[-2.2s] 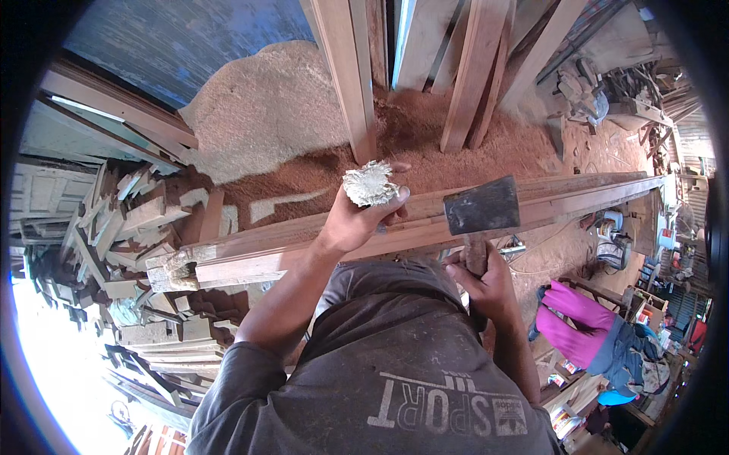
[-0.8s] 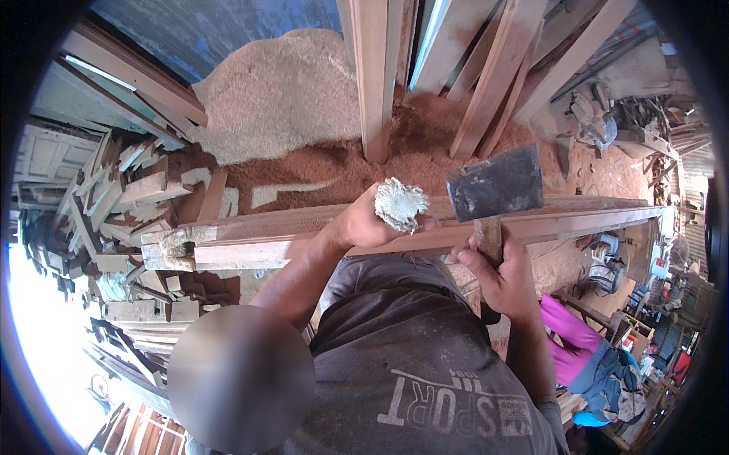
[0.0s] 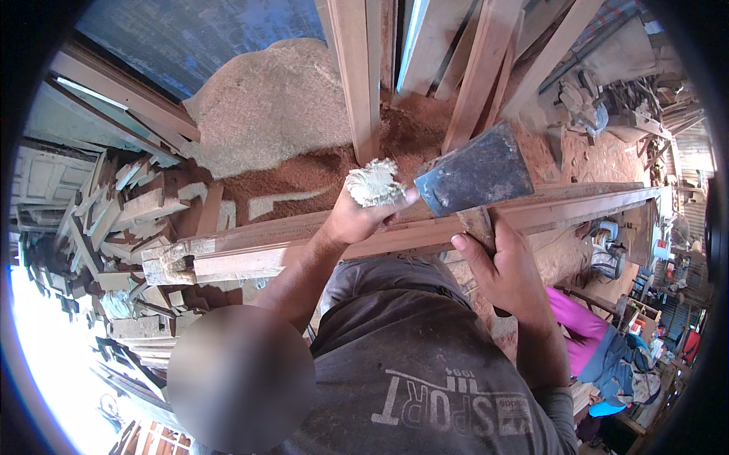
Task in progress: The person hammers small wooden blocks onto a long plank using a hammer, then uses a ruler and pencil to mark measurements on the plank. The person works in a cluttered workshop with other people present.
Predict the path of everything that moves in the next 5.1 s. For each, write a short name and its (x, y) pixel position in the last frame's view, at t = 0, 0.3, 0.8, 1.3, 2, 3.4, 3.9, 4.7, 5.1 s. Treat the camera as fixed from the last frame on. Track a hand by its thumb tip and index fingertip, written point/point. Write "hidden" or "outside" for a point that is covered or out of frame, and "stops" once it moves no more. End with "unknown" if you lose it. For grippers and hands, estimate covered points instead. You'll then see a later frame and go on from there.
hatchet with wooden handle: (476, 191) (481, 191) (603, 129) (543, 130) (497, 184) (388, 174) (414, 108) (374, 182) (392, 210)
chisel with frayed handle end: (374, 189) (373, 187) (376, 204) (370, 208) (354, 210) (369, 250) (358, 228) (371, 252) (379, 257)
left hand: (416, 196)/(401, 200) (411, 188)/(397, 196) (414, 208)/(403, 211) (403, 207)/(402, 199) (401, 212)/(383, 208) (395, 241)/(399, 218) (391, 222)/(389, 209) (409, 243)/(411, 217) (399, 251)/(402, 226)
right hand: (459, 239)/(473, 211) (462, 237)/(475, 218) (557, 193)/(529, 174) (459, 215)/(467, 187) (491, 210)/(488, 214) (427, 206)/(426, 183) (445, 165)/(447, 146) (428, 215)/(427, 186) (419, 231)/(422, 210)

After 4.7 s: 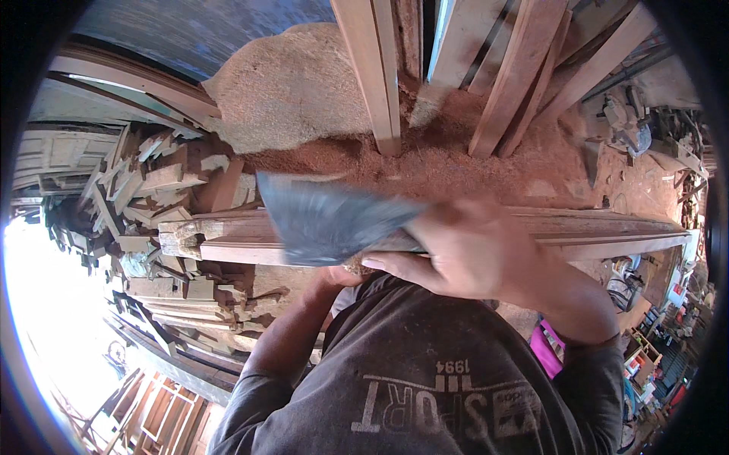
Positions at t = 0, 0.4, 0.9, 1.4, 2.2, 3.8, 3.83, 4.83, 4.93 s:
hatchet with wooden handle: (336, 224) (374, 234) (524, 222) (522, 263) (566, 283) (513, 266) (523, 270) (501, 308) (445, 273)
chisel with frayed handle end: (354, 267) (367, 267) (401, 221) (405, 260) (411, 271) (394, 247) (393, 246) (391, 257) (387, 257)
long notched wooden plank: (427, 243) (427, 243) (475, 253) (478, 273) (514, 262) (386, 308) stops
left hand: (393, 264)/(402, 236) (388, 266)/(395, 240) (405, 255)/(408, 212) (402, 298)/(420, 248) (415, 281)/(424, 256) (418, 251)/(413, 236) (418, 250)/(412, 235) (415, 261)/(403, 248) (415, 262)/(403, 250)
right hand: (384, 268)/(399, 229) (395, 264)/(410, 235) (500, 243)/(516, 239) (499, 273)/(510, 271) (552, 272)/(550, 270) (487, 295)/(488, 288) (488, 297)/(489, 290) (473, 321)/(470, 302) (442, 301)/(454, 294)

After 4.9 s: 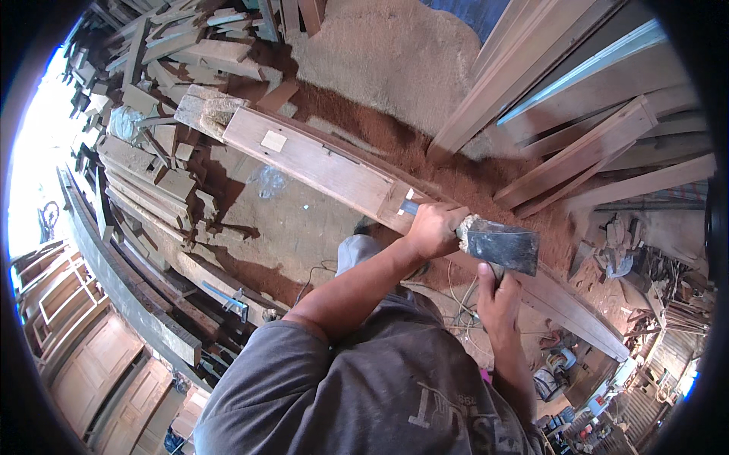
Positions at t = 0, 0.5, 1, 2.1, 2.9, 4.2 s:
hatchet with wooden handle: (501, 251) (506, 249) (501, 254) (431, 95) (312, 90) (355, 166)
chisel with frayed handle end: (442, 222) (441, 230) (436, 234) (361, 154) (361, 166) (362, 187)
left hand: (465, 238)/(463, 221) (463, 242)/(462, 228) (463, 246)/(458, 232) (381, 136)/(379, 134) (388, 152)/(384, 139) (386, 170)/(380, 161)
right hand: (497, 273)/(493, 277) (495, 263)/(496, 272) (489, 269)/(491, 278) (425, 158)/(421, 165) (330, 142)/(380, 130) (361, 185)/(408, 177)

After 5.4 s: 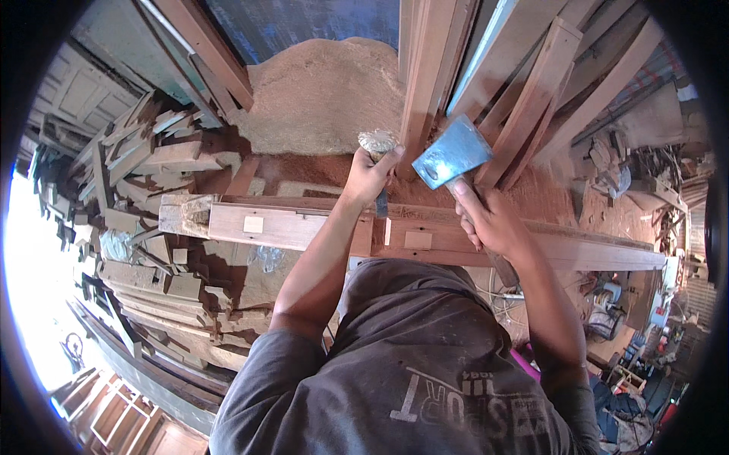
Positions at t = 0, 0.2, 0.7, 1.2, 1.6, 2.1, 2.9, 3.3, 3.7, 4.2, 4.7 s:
hatchet with wooden handle: (456, 168) (474, 174) (461, 152) (446, 81) (411, 94) (403, 128) (410, 134) (419, 117) (426, 91) (405, 140) (430, 123)
chisel with frayed handle end: (379, 166) (389, 166) (387, 167) (387, 169) (386, 182) (387, 187) (380, 192) (384, 193) (384, 190) (378, 195) (372, 194)
left hand: (402, 148)/(396, 156) (413, 149)/(404, 161) (414, 150)/(410, 156) (412, 153)/(409, 155) (408, 166)/(405, 169) (409, 168)/(406, 171) (403, 179)/(401, 176) (404, 177)/(402, 177) (402, 178)/(402, 175) (400, 179)/(400, 178) (393, 172)/(392, 176)
right hand: (458, 180)/(463, 212) (475, 190)/(475, 221) (462, 163)/(464, 198) (445, 98)/(454, 137) (411, 112)/(430, 142) (407, 141)/(433, 156) (419, 144)/(448, 160) (422, 133)/(440, 152) (415, 122)/(434, 153) (405, 150)/(431, 175) (421, 132)/(435, 166)

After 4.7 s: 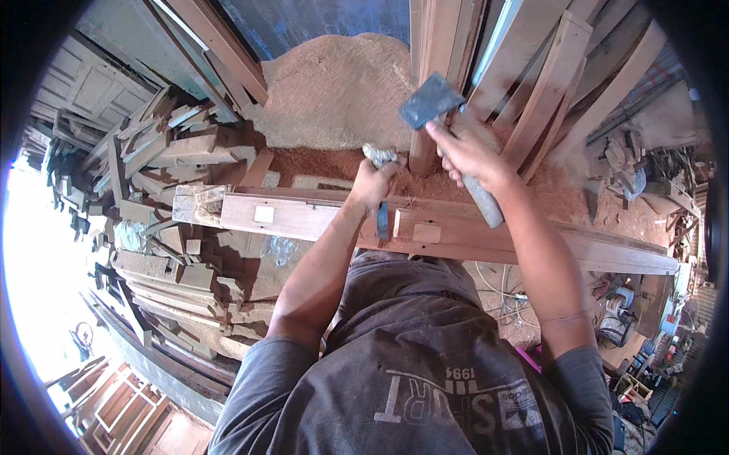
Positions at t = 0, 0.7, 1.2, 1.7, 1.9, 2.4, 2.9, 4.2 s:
hatchet with wooden handle: (436, 114) (424, 158) (497, 241) (513, 246) (524, 247) (517, 255) (498, 255) (517, 245)
chisel with frayed handle end: (382, 185) (385, 204) (395, 276) (446, 256) (438, 253) (439, 251) (431, 253) (438, 233)
left hand: (402, 164)/(401, 168) (408, 193)/(404, 188) (404, 285)/(393, 252) (463, 270)/(464, 254) (459, 264)/(460, 248) (459, 258)/(452, 244) (463, 255)/(453, 246) (461, 246)/(460, 226)
right hand: (427, 123)/(443, 157) (429, 172)/(447, 197) (494, 258)/(497, 274) (508, 268)/(509, 277) (518, 267)/(519, 278) (503, 273)/(504, 269) (496, 272)/(498, 266) (507, 259)/(500, 269)

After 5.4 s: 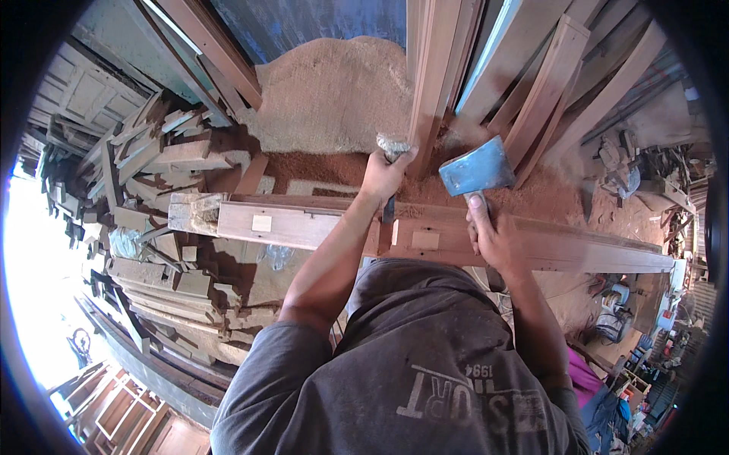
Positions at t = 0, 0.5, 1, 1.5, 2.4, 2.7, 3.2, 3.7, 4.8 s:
hatchet with wooden handle: (476, 179) (443, 95) (413, 140) (437, 64) (414, 136) (424, 141) (505, 233) (508, 285) (453, 329)
chisel with frayed handle end: (391, 173) (391, 179) (399, 196) (393, 170) (400, 192) (393, 195) (356, 299) (371, 304) (376, 279)
left hand: (414, 150)/(407, 161) (413, 159)/(408, 162) (417, 176)/(411, 176) (414, 149)/(410, 155) (418, 176)/(409, 175) (412, 178)/(408, 173) (376, 288)/(374, 263) (395, 285)/(389, 258) (399, 285)/(423, 252)
right hand: (477, 196)/(473, 221) (429, 125)/(439, 141) (416, 153)/(442, 176) (438, 80)/(450, 118) (417, 149)/(444, 159) (427, 154)/(445, 180) (505, 251)/(506, 268) (505, 302)/(504, 307) (440, 342)/(435, 347)

